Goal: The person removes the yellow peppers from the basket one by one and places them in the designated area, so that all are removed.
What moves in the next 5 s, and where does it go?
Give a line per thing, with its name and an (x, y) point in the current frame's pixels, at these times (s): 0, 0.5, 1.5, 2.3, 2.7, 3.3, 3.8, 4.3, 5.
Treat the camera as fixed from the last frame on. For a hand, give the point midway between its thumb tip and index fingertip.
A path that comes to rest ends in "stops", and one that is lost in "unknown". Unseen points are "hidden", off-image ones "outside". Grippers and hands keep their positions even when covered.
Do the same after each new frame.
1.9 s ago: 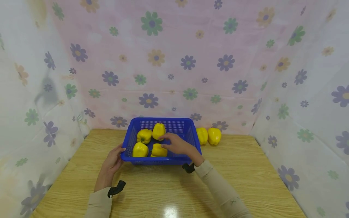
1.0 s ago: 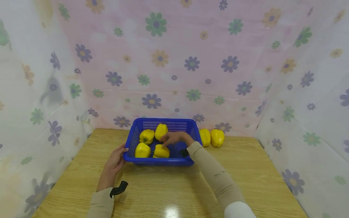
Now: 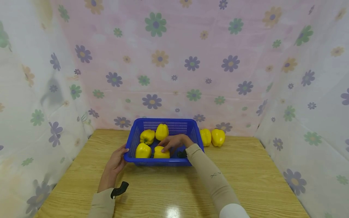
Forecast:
yellow bell pepper: (162, 153) (162, 153) (164, 153) (169, 142) (168, 142) (169, 141) (180, 145) (192, 152) (215, 154)
right hand: (162, 150) (161, 150) (162, 153) (167, 139) (168, 138) (173, 136) (186, 141) (199, 147) (223, 149)

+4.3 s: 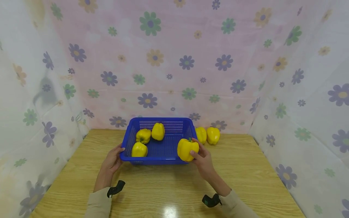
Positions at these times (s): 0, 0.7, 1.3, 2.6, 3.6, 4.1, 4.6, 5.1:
yellow bell pepper: (188, 150) (210, 151) (222, 156) (227, 145) (227, 137) stops
right hand: (194, 145) (217, 147) (229, 152) (234, 140) (233, 133) (232, 133) (233, 133) (235, 131)

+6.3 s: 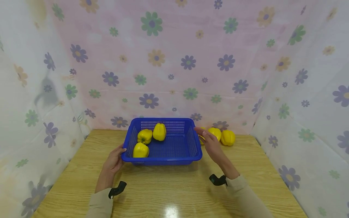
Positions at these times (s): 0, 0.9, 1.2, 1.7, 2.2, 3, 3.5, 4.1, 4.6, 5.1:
yellow bell pepper: (159, 132) (159, 132) (159, 132) (159, 132) (159, 132) (159, 132) (159, 132) (158, 134) (164, 133) (167, 139)
right hand: (202, 130) (183, 122) (181, 116) (176, 117) (171, 125) (168, 129) (166, 129) (164, 131) (167, 133) (167, 137)

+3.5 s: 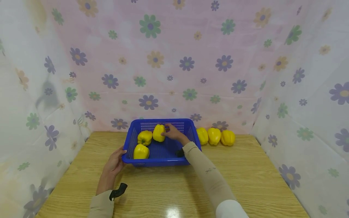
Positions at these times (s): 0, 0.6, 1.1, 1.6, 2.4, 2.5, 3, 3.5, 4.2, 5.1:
yellow bell pepper: (159, 133) (158, 135) (164, 134) (167, 140) (168, 142) (168, 142) (169, 143) (169, 137) (172, 124) (184, 129)
right hand: (166, 130) (164, 132) (167, 134) (167, 137) (169, 138) (168, 138) (169, 140) (170, 134) (175, 121) (189, 125)

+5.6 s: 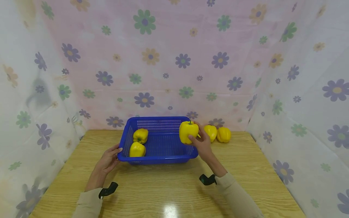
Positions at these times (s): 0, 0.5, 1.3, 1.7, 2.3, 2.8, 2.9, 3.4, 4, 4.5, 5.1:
yellow bell pepper: (189, 133) (202, 136) (205, 144) (202, 148) stops
right hand: (195, 128) (209, 132) (211, 139) (206, 142) (206, 142) (206, 143) (206, 143) (208, 143) (210, 144) (210, 138) (179, 139)

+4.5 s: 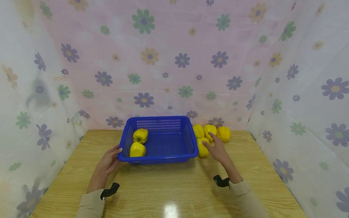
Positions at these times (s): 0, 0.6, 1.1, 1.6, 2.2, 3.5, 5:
right hand: (209, 137) (178, 139) (160, 139) (146, 146) (143, 149) (144, 148) (146, 146)

